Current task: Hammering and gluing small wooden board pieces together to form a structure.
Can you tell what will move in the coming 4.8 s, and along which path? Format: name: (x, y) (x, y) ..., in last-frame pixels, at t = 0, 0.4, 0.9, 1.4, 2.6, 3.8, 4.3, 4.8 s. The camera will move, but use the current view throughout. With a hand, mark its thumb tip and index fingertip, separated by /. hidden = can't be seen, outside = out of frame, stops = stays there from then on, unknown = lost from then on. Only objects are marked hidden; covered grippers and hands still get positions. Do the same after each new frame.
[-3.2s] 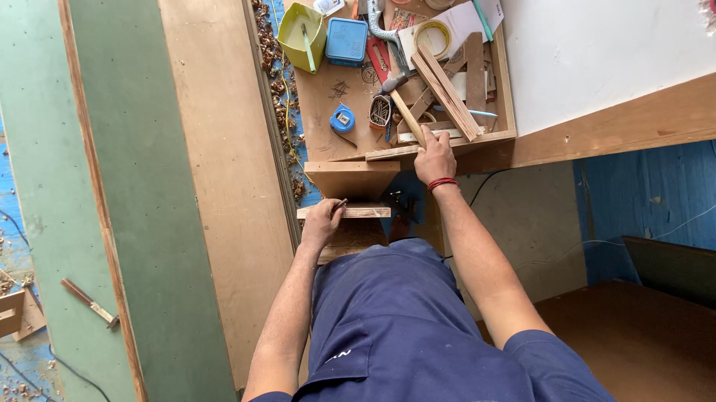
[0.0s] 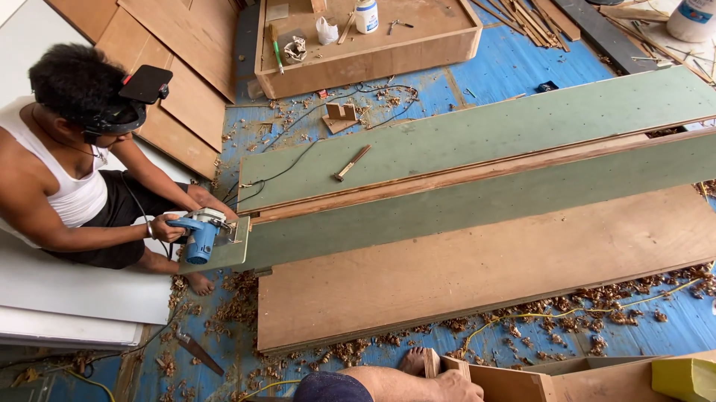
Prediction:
green glue toothbrush: hidden hidden (697, 376) (668, 391) outside outside outside outside
thin plywood board: (433, 366) outside outside outside outside outside outside outside
small dark metal nail punch: hidden hidden outside hidden (489, 389) (500, 375) stops
left hand: outside outside outside outside (480, 387)/(493, 389) (490, 373)/(503, 376) stops
right hand: (569, 357)/(570, 346) (585, 327)/(587, 320) (669, 398)/(679, 394) (656, 396)/(672, 400) outside outside outside outside

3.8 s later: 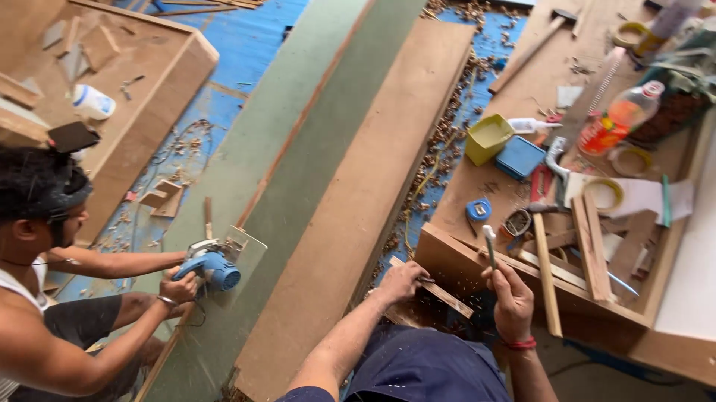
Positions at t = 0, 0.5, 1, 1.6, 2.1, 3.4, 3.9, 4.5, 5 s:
green glue toothbrush: (491, 250) (515, 256) (534, 258) (550, 270) (614, 312) (534, 290) hidden hidden outside
thin plywood board: (434, 290) (437, 292) (431, 295) (436, 283) (476, 230) stops
small dark metal nail punch: (426, 279) (423, 277) (421, 280) (412, 270) hidden hidden hidden hidden hidden
small wooden block: hidden hidden hidden hidden hidden (153, 325) outside (160, 396) hidden
left hand: (420, 284)/(428, 277) (419, 284)/(426, 275) (418, 286)/(423, 277) (416, 274)/(413, 270) (370, 280)/(372, 284) (138, 354)/(161, 362) outside (112, 381)/outside (337, 353)/(341, 344)
right hand: (496, 274)/(492, 259) (513, 277)/(513, 264) (526, 279)/(532, 267) (541, 292)/(549, 278) (594, 329)/(605, 319) (525, 307)/(528, 293) (481, 247)/(473, 238) (455, 288)/(458, 267) outside

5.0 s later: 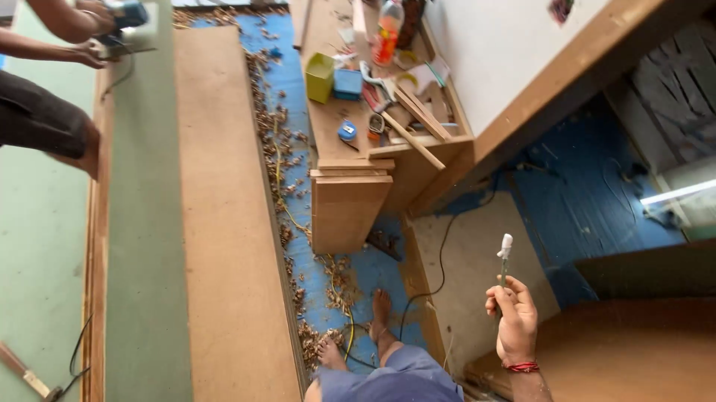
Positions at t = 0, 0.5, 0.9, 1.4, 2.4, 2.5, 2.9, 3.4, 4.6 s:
green glue toothbrush: (505, 262) (492, 229) (475, 206) (439, 193) (449, 200) (448, 197) (447, 202) (442, 201) (433, 198)
thin plywood board: (351, 173) (351, 173) (351, 173) (351, 173) (362, 176) (363, 174) (370, 170) stops
small dark metal nail punch: hidden (254, 300) (289, 322) (287, 195) (310, 189) (311, 187) (318, 185) (321, 185) (323, 187)
left hand: (317, 375)/(314, 365) (268, 302)/(270, 295) (294, 325)/(296, 325) (297, 192)/(298, 193) (322, 188)/(319, 187) (322, 187)/(319, 186) (329, 186)/(322, 185) stops
right hand: (500, 294)/(501, 282) (497, 250)/(488, 239) (481, 224)/(476, 213) (447, 206)/(445, 194) (449, 212)/(441, 202) (447, 213)/(441, 202) (434, 212)/(443, 203) (432, 213)/(438, 204) (423, 211)/(429, 202)

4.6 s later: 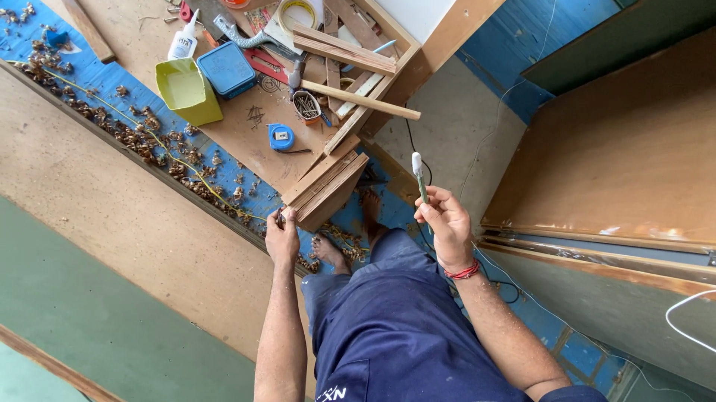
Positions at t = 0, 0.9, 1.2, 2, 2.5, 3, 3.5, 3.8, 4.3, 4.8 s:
green glue toothbrush: (422, 184) (405, 187) (397, 186) (416, 193) (392, 191) (393, 190) (402, 188) (408, 189) (420, 186) (433, 184)
thin plywood board: (323, 181) (322, 181) (321, 182) (322, 183) (319, 189) (344, 221) (362, 234) (345, 207) (333, 183) (328, 187)
thick plywood board: (332, 192) (332, 192) (332, 192) (332, 192) (335, 195) (359, 227) (374, 247) stops
left hand: (292, 211)/(280, 211) (293, 211)/(281, 212) (294, 210)/(283, 211) (294, 212)/(284, 214) (299, 218)/(286, 213) (322, 257)/(310, 250) (343, 276)/(329, 263) (318, 244)/(307, 234) (336, 212)/(335, 204) (378, 186)/(374, 188)
right hand: (423, 206)/(421, 190) (412, 209)/(408, 194) (407, 207)/(402, 192) (423, 214)/(419, 198) (403, 212)/(398, 199) (407, 211)/(399, 199) (417, 207)/(408, 195) (422, 208)/(414, 196) (433, 205)/(425, 194) (442, 204)/(435, 193)

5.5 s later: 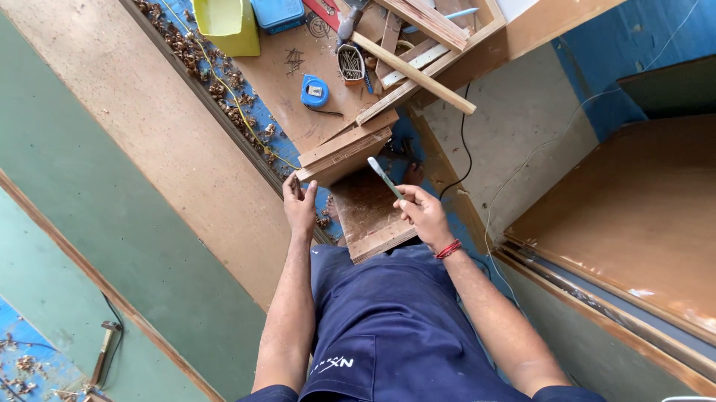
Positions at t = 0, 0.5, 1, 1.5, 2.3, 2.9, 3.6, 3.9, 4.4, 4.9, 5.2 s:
green glue toothbrush: (387, 181) (355, 195) (341, 199) (362, 191) (394, 180) (410, 172) (398, 176) (386, 179) (399, 174) (404, 175) (411, 171)
thin plywood board: (345, 157) (361, 176) (364, 177) (362, 177) (356, 178) stops
left hand: (309, 182)/(292, 173) (324, 201)/(313, 193) (327, 202)/(316, 194) (326, 201)/(315, 192) (321, 202)/(310, 194) stops
right hand: (404, 202)/(397, 189) (372, 204)/(367, 195) (359, 204)/(352, 196) (378, 197)/(371, 188) (410, 191)/(404, 180) (424, 184)/(423, 175) (415, 192)/(404, 179) (406, 195)/(393, 183) (418, 191)/(406, 178) (424, 190)/(414, 178) (428, 187)/(420, 173)

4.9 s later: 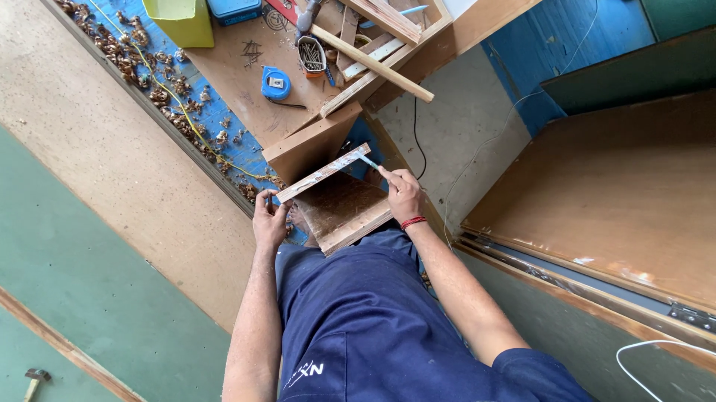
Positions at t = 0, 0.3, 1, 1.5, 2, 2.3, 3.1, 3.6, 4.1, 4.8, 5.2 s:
green glue toothbrush: (374, 165) (379, 161) (372, 170) (374, 159) (374, 164) (331, 183) (361, 163) (359, 167) (352, 176) (390, 165) (394, 158)
right hand: (394, 178)/(383, 167) (397, 176)/(389, 162) (390, 182)/(379, 167) (391, 175)/(384, 160) (386, 181)/(380, 166) (350, 200)/(341, 184) (373, 181)/(367, 167) (376, 184)/(368, 171) (372, 190)/(365, 175) (400, 178)/(396, 164) (403, 178)/(399, 163)

